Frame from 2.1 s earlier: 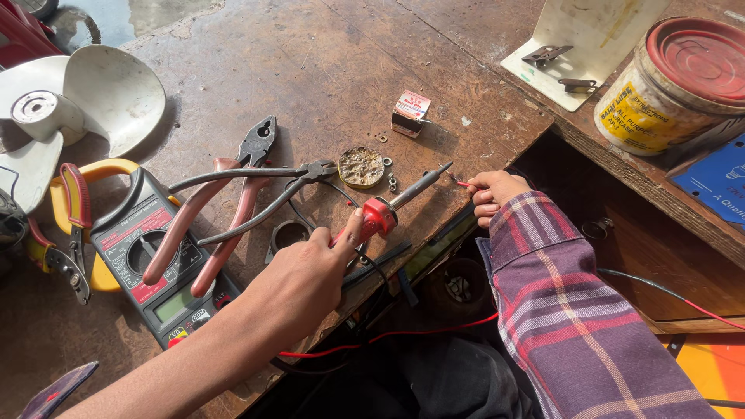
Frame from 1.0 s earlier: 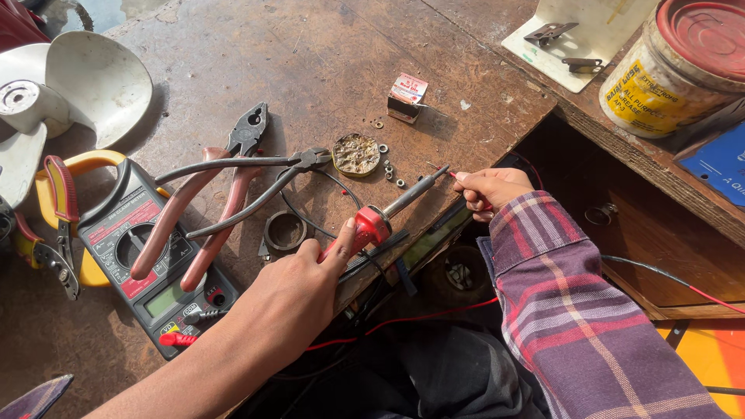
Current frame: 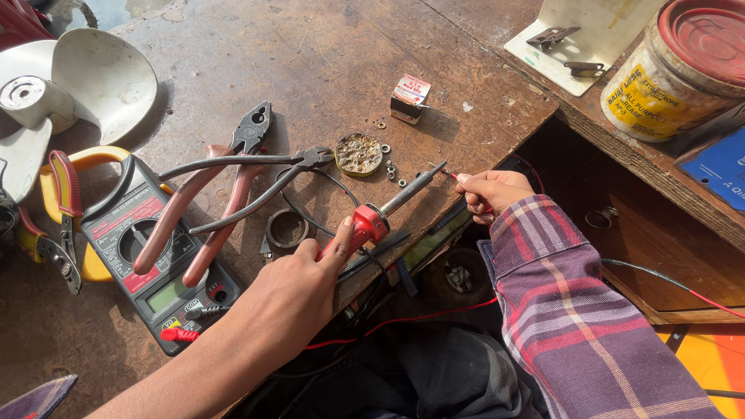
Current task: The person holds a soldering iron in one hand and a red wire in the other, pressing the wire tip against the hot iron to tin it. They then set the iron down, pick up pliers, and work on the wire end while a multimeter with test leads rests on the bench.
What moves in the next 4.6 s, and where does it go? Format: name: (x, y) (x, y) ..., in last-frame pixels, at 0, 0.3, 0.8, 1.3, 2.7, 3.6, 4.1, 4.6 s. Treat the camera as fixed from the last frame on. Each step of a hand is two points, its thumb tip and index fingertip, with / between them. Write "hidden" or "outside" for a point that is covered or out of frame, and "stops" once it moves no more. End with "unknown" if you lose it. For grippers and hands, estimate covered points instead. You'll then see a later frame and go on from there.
red soldering iron: (368, 223) (369, 218) (368, 203) (385, 209) (396, 166) (383, 170) (386, 157) (397, 146)
red multimeter probe with lead: (456, 178) (457, 174) (458, 172) (462, 169) (462, 147) (467, 161) (454, 143) (475, 137)
left hand: (326, 282)/(347, 215) (327, 277)/(348, 210) (323, 271)/(344, 193) (343, 269)/(365, 199) (353, 224)/(373, 159) (338, 226)/(361, 162) (344, 217)/(365, 148) (355, 201)/(375, 140)
right hand: (461, 178)/(462, 189) (461, 176)/(462, 185) (462, 174)/(463, 184) (467, 171)/(468, 180) (460, 150)/(467, 155) (449, 152)/(458, 159) (456, 142)/(460, 148) (480, 131)/(474, 144)

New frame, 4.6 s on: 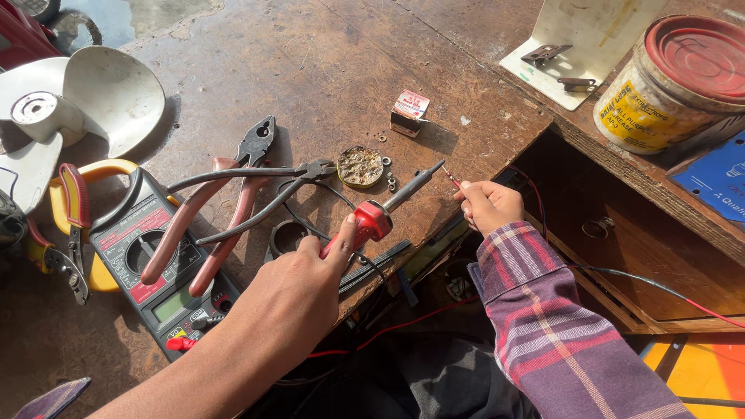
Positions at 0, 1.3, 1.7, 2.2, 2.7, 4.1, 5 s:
red soldering iron: (371, 221) (387, 172) (380, 176) (372, 186) (373, 199) (379, 196) (381, 201)
red multimeter probe with lead: (460, 190) (463, 158) (474, 193) (465, 185) (458, 186) stops
left hand: (325, 284)/(348, 215) (344, 228)/(367, 164) (343, 228)/(359, 172) (328, 243)/(351, 181) (328, 252)/(355, 189) (337, 257)/(363, 186) (333, 258)/(363, 191)
right hand: (465, 185)/(459, 197) (468, 151)/(471, 161) (464, 167)/(455, 170) (455, 171)/(460, 175) (451, 176)/(457, 179) (456, 178)/(464, 179) (455, 180)/(464, 180)

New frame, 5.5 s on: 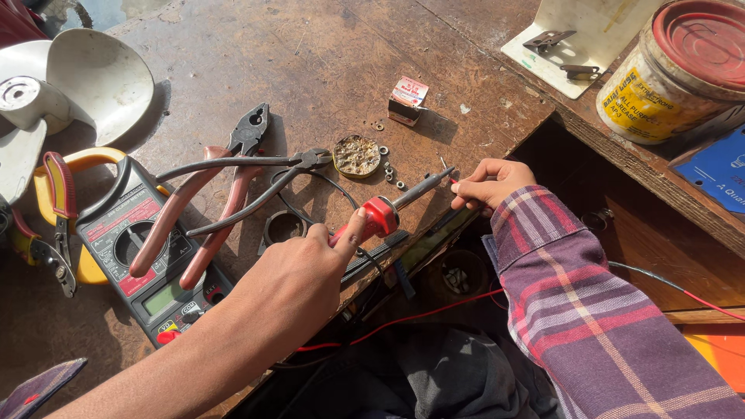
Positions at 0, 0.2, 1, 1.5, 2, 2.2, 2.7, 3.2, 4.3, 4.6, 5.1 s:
red soldering iron: (380, 216) (376, 211) (369, 207) (375, 209) (380, 206) (381, 205) (382, 197) (377, 199) (376, 207) (385, 208) (388, 207)
red multimeter probe with lead: (459, 189) (460, 188) (471, 172) (465, 171) (464, 168) (465, 170) (463, 166) (475, 197) (462, 183) (467, 183) (468, 182)
left hand: (322, 274)/(359, 204) (322, 271)/(359, 200) (314, 276)/(345, 200) (318, 276)/(354, 196) (328, 266)/(362, 193) (330, 262)/(359, 193) (330, 261)/(357, 181) (322, 259)/(355, 186) (317, 266)/(357, 195) (329, 265)/(367, 196) (329, 263)/(368, 193)
right hand: (457, 187)/(467, 187) (459, 185)/(467, 187) (472, 169)/(473, 184) (465, 166)/(471, 179) (466, 164)/(473, 175) (465, 162)/(472, 175) (467, 165)/(465, 177) (468, 178)/(461, 186) (466, 185)/(471, 185) stops

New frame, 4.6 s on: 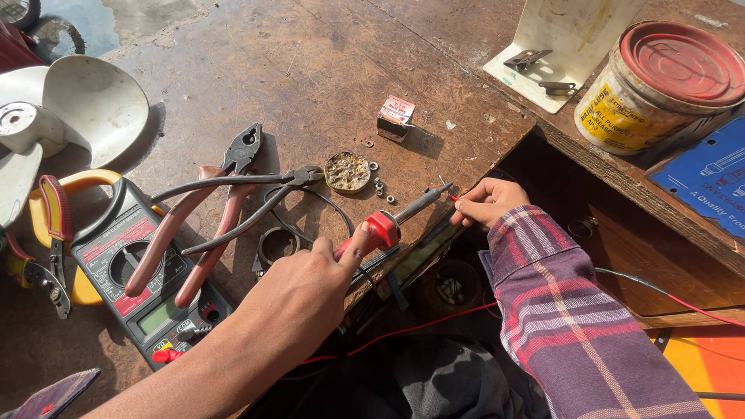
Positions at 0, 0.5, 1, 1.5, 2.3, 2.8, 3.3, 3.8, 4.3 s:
red soldering iron: (381, 230) (384, 229) (383, 234) (365, 213) (369, 217) (371, 218) (384, 217) stops
red multimeter probe with lead: (456, 201) (458, 200) (458, 200) (451, 186) (450, 184) (446, 183) (452, 185) stops
left hand: (330, 286)/(363, 220) (331, 284)/(365, 217) (331, 288)/(367, 219) (315, 273)/(342, 205) (323, 278)/(348, 209) (327, 275)/(350, 208) (342, 270)/(367, 204) (342, 271)/(370, 209) (342, 274)/(367, 212)
right hand: (459, 203)/(464, 203) (461, 203)/(465, 203) (462, 203)/(465, 204) (456, 185)/(451, 193) (452, 180)/(452, 192) (445, 182)/(450, 194) (452, 186)/(457, 192) stops

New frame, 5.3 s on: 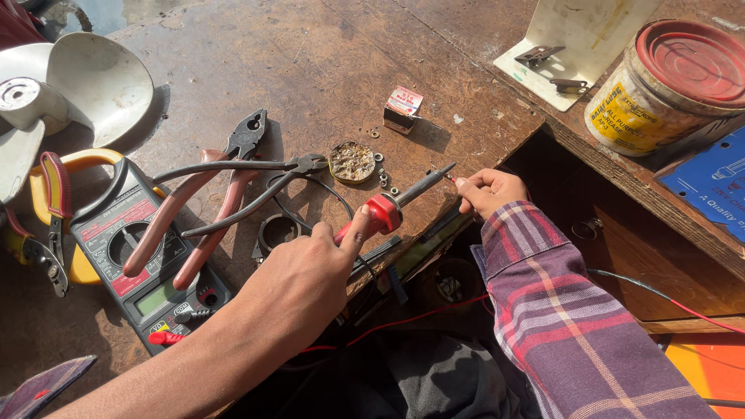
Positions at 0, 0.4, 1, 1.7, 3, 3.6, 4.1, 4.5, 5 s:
red soldering iron: (383, 213) (381, 218) (381, 200) (323, 100) (334, 135) (346, 134) stops
red multimeter probe with lead: (456, 182) (456, 182) (462, 183) (449, 186) (458, 188) (465, 168) (468, 186) (466, 174) (456, 173)
left hand: (328, 271)/(362, 199) (328, 276)/(362, 206) (327, 263)/(357, 189) (314, 131)/(305, 116) (353, 177)/(340, 155) (451, 231)/(444, 206) (450, 297)/(445, 282) (447, 265)/(440, 256) (451, 274)/(444, 262)
right hand: (457, 181)/(461, 190) (457, 183)/(461, 192) (463, 183)/(462, 196) (451, 158)/(453, 147) (460, 153)/(443, 161) (485, 138)/(463, 151) (478, 145)/(487, 148) (475, 144)/(458, 153) (457, 151)/(450, 169)

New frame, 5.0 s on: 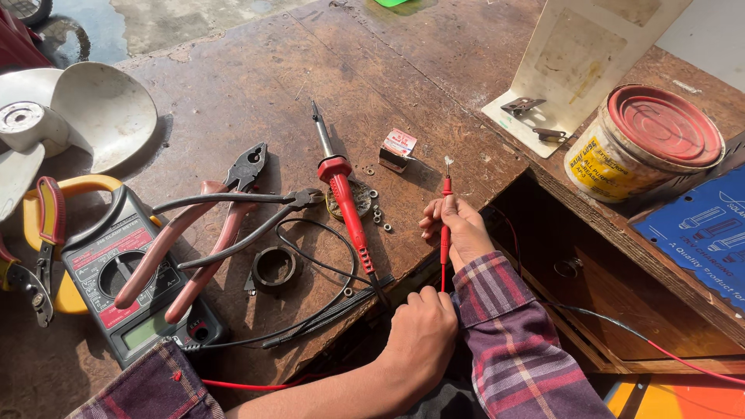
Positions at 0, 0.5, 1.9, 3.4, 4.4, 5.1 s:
black-handled cutting pliers: (271, 209) (271, 209) (284, 210) (401, 186) (399, 205) (401, 206)
left hand: (438, 325)/(431, 312) (417, 302)/(410, 301) (279, 244)/(249, 199) (379, 228)/(378, 192) (376, 246)/(382, 213) (378, 250)/(385, 209)
right hand: (447, 196)/(440, 214) (443, 195)/(429, 210) (443, 217)/(433, 235) (443, 218)/(433, 231) (441, 220)/(431, 235) (441, 222)/(433, 237)

